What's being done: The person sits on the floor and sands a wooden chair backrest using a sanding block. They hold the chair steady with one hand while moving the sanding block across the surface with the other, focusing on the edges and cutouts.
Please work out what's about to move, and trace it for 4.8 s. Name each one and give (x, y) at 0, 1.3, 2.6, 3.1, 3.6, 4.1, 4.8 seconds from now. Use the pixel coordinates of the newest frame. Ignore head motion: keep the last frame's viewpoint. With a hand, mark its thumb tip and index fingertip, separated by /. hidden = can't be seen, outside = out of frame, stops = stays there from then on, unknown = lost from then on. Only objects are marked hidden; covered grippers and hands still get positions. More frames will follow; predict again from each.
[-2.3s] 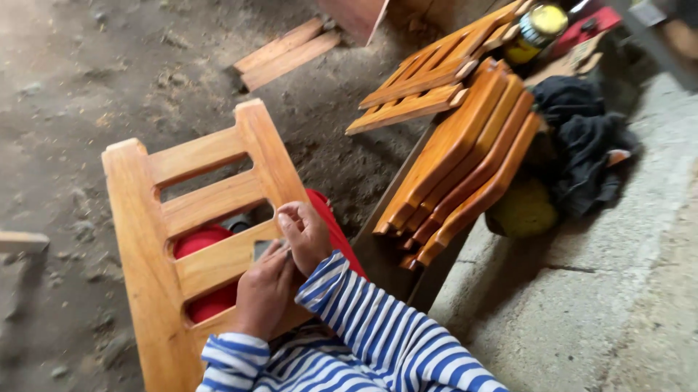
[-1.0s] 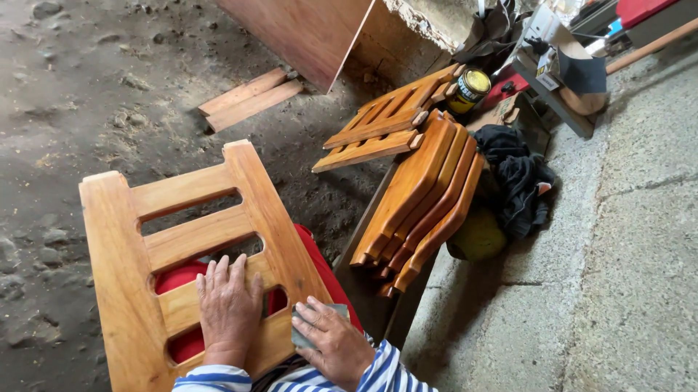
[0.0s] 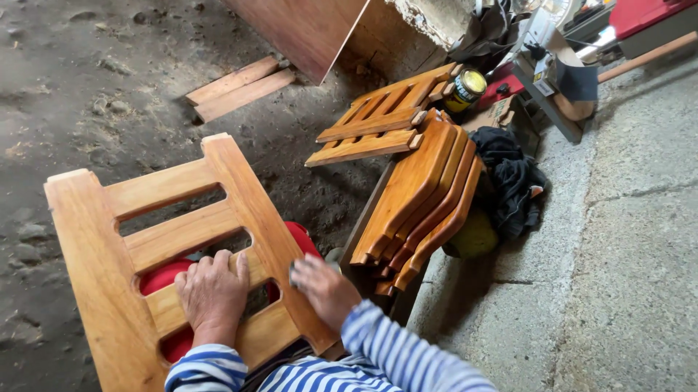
slatted wooden chair backrest: (191, 261) (192, 257) hidden hidden (171, 240) (209, 251) (195, 276)
worn gray sandpaper piece: (298, 273) (281, 251) hidden hidden (237, 277) (276, 269) (265, 270)
dark sandpaper with yellow backing: hidden hidden hidden hidden (560, 132) (511, 172) (248, 332)
right hand: (307, 286)/(293, 274) (263, 270)/(255, 254) (535, 160)/(547, 157) (510, 163)/(522, 164) (574, 149)/(580, 150) (497, 179)/(487, 163) (270, 295)/(261, 280)

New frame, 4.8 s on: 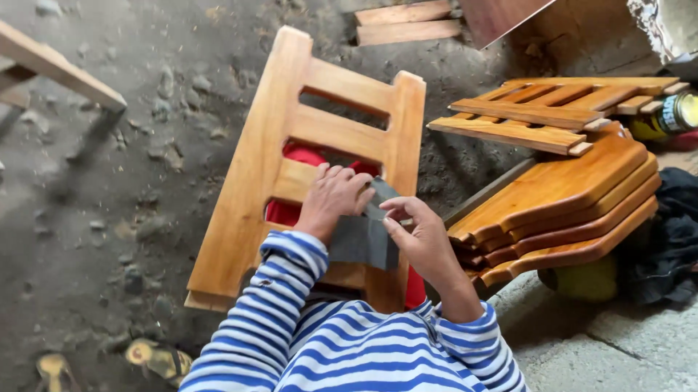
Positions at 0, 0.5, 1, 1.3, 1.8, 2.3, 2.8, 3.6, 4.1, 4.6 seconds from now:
worn gray sandpaper piece: (382, 198) (385, 197) (449, 206) (444, 270) hidden hidden hidden hidden hidden hidden
dark sandpaper with yellow backing: (361, 242) (361, 242) (372, 235) (369, 236) (373, 236) (382, 222) (381, 213) (388, 184) (386, 198) (385, 196)
left hand: (375, 191)/(367, 182) (372, 184)/(367, 184) (376, 212)/(369, 180) (368, 212)/(363, 177) (372, 206)/(366, 175) (392, 205)/(385, 180) (382, 194)/(380, 203) (375, 183)/(381, 176) (375, 188)/(380, 180) (364, 189)/(382, 182)
right hand: (383, 221)/(382, 204) (392, 208)/(410, 178) (458, 213)/(471, 210) (460, 272)/(464, 265) (416, 242)/(429, 237) (400, 215)/(401, 218) (411, 189)/(401, 193) (415, 192)/(416, 185) (409, 204)/(418, 195) (410, 207)/(405, 206)

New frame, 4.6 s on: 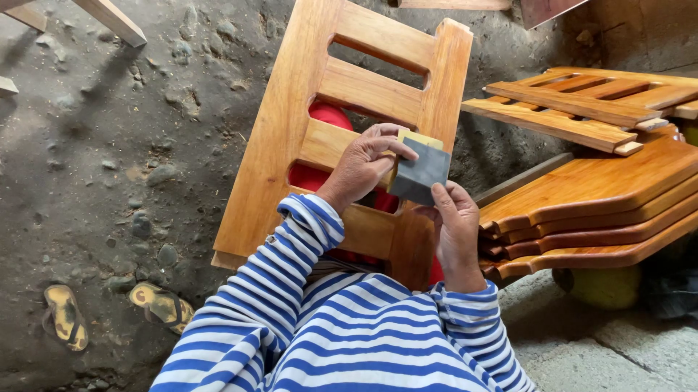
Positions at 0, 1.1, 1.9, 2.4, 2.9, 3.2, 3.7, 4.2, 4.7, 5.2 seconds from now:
slatted wooden chair backrest: (351, 136) (351, 136) (351, 136) (351, 136) (349, 143) (358, 141) (365, 135) (363, 154) (367, 162) (372, 154)
dark sandpaper with yellow backing: (419, 170) (436, 172) (451, 163) (398, 147) (301, 170) (235, 186) (268, 94) (269, 133) (269, 175) (269, 221)
left hand: (393, 161)/(413, 156) (420, 188)/(436, 184) (437, 196)/(439, 164) (391, 135)/(401, 126) (309, 117)/(306, 97) (270, 210)/(271, 189) (307, 113)/(306, 93) (315, 223)/(315, 205) (312, 129)/(314, 113) (297, 239)/(298, 218)
right hand: (438, 187)/(433, 185) (456, 169)/(452, 164) (453, 172)/(454, 172) (388, 162)/(388, 163) (367, 152)/(374, 128) (360, 149)/(364, 135) (360, 152)/(370, 140) (357, 161)/(369, 158) (353, 170)/(370, 170) (358, 172)/(373, 170)

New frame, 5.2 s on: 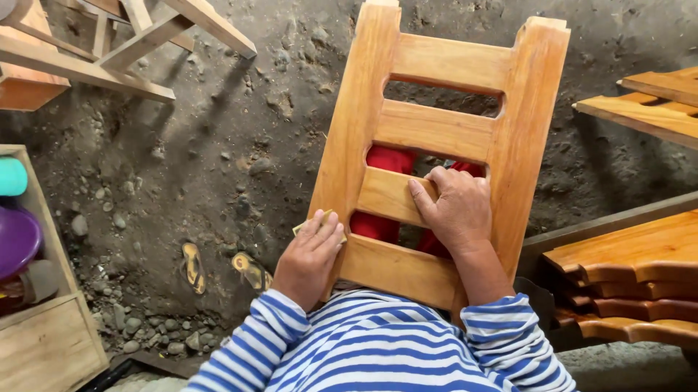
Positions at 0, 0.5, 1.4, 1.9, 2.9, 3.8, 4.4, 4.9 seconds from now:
slatted wooden chair backrest: (428, 169) (434, 159) (426, 163) (428, 163) (407, 171) (408, 190) (402, 194) (403, 178)
dark sandpaper with yellow backing: (316, 225) (343, 72) (343, 72) (317, 209) (295, 197) (393, 182) (483, 212) (418, 217)
left hand: (340, 245)/(343, 226) (373, 74)/(375, 68) (371, 77)/(371, 66) (341, 228)/(347, 211) (327, 216)/(333, 195) (379, 158)/(389, 153) (361, 161)/(364, 150) (363, 161)/(338, 131)
right hand: (410, 186)/(429, 185) (414, 177)/(432, 182) (408, 178)/(426, 185) (409, 182)/(429, 189) (391, 192)/(413, 186) (431, 188)/(431, 169) (488, 210)/(494, 201) (419, 230)/(415, 211)

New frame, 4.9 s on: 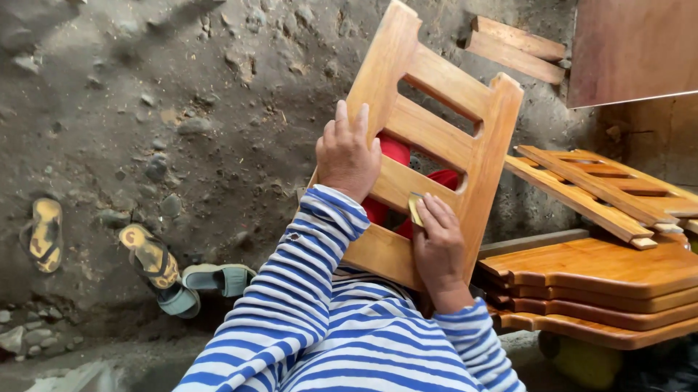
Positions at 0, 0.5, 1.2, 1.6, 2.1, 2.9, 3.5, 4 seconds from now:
slatted wooden chair backrest: (412, 169) (418, 169) (411, 170) (409, 169) (409, 166) (411, 168) (421, 158) (412, 170)
dark sandpaper with yellow backing: (419, 208) (461, 210) (466, 210) (364, 171) (448, 242) (451, 267) (495, 117) (470, 241)
left hand: (374, 144)/(363, 107) (381, 141)/(365, 112) (360, 132)/(332, 102) (357, 129)/(327, 102) (359, 129)/(331, 101) (364, 130)/(334, 100) (371, 125)/(342, 94) (366, 127)/(333, 100)
right hand: (416, 220)/(418, 202) (460, 219)/(462, 204) (460, 224)/(461, 209) (342, 196)/(340, 176) (440, 259)/(441, 243) (436, 282)/(438, 267) (489, 125)/(489, 120) (458, 244)/(456, 240)

